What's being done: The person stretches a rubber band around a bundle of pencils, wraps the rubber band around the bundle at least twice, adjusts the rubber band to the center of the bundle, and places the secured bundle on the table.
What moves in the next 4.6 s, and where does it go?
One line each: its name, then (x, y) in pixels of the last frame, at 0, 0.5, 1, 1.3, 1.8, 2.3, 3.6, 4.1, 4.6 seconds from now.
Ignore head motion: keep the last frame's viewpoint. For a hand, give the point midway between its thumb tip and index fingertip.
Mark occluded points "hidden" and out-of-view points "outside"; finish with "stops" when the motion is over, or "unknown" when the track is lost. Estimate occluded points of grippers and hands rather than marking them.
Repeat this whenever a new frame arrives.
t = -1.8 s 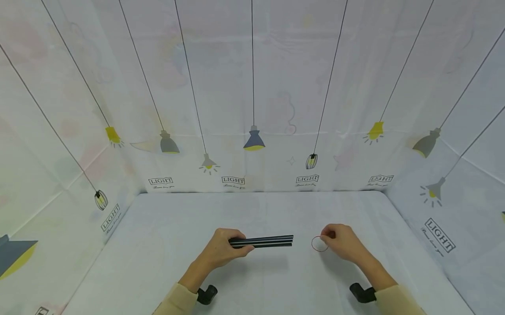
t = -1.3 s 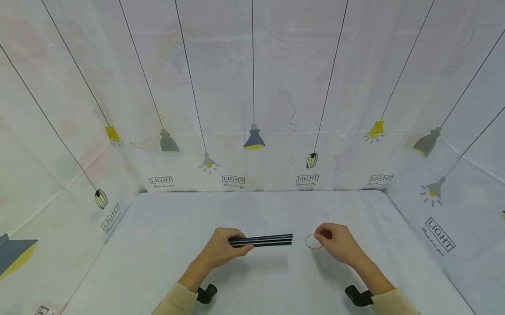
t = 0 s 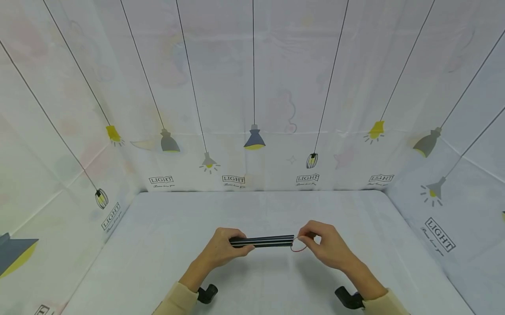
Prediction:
bundle of black pencils: (262, 242) (263, 242) (263, 244) (264, 241) (263, 237) (259, 232) (260, 231) stops
red rubber band: (299, 244) (295, 242) (293, 241) (292, 242) (287, 241) (284, 235) (285, 235) (289, 233) (285, 238)
right hand: (304, 238) (300, 234) (297, 233) (295, 236) (289, 244) (289, 243) (292, 241) (300, 237) (293, 247)

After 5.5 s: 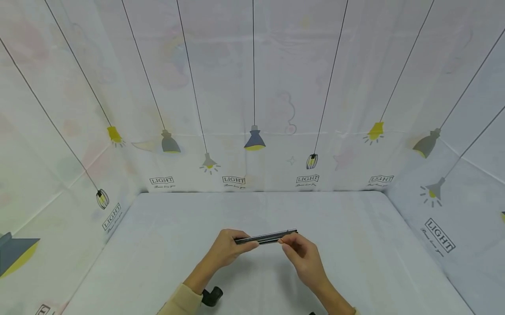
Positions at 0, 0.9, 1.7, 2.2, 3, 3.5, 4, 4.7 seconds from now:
red rubber band: (285, 236) (290, 241) (295, 242) (294, 245) (283, 236) (286, 237) (288, 234) (294, 237)
right hand: (286, 242) (291, 230) (300, 230) (292, 237) (293, 243) (289, 249) (295, 236) (298, 226)

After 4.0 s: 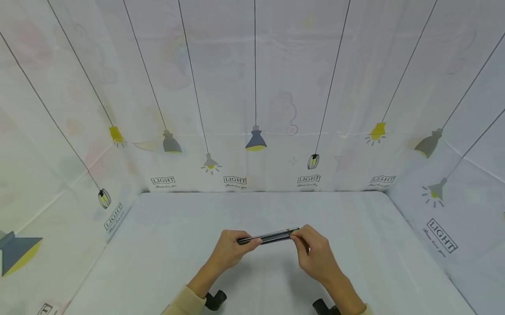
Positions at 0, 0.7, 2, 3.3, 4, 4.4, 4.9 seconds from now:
bundle of black pencils: (269, 237) (272, 241) (276, 247) (272, 245) stops
red rubber band: (290, 234) (295, 237) (297, 246) (292, 244) stops
right hand: (297, 236) (299, 226) (298, 237) (304, 241) (305, 238) (300, 242) (296, 243)

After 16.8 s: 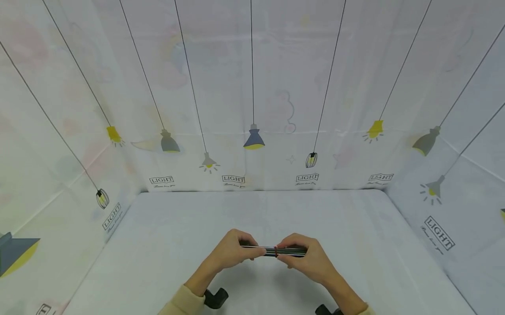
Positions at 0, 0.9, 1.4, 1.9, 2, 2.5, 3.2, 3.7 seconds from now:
bundle of black pencils: (273, 251) (272, 248) (271, 247) (271, 243) (271, 241) (270, 236) stops
red rubber band: (275, 251) (275, 248) (274, 247) (275, 243) (274, 241) (274, 236) stops
left hand: (268, 250) (265, 246) (264, 246) (260, 240) (259, 239) (257, 234) stops
right hand: (284, 250) (288, 247) (290, 247) (292, 242) (293, 241) (293, 235) stops

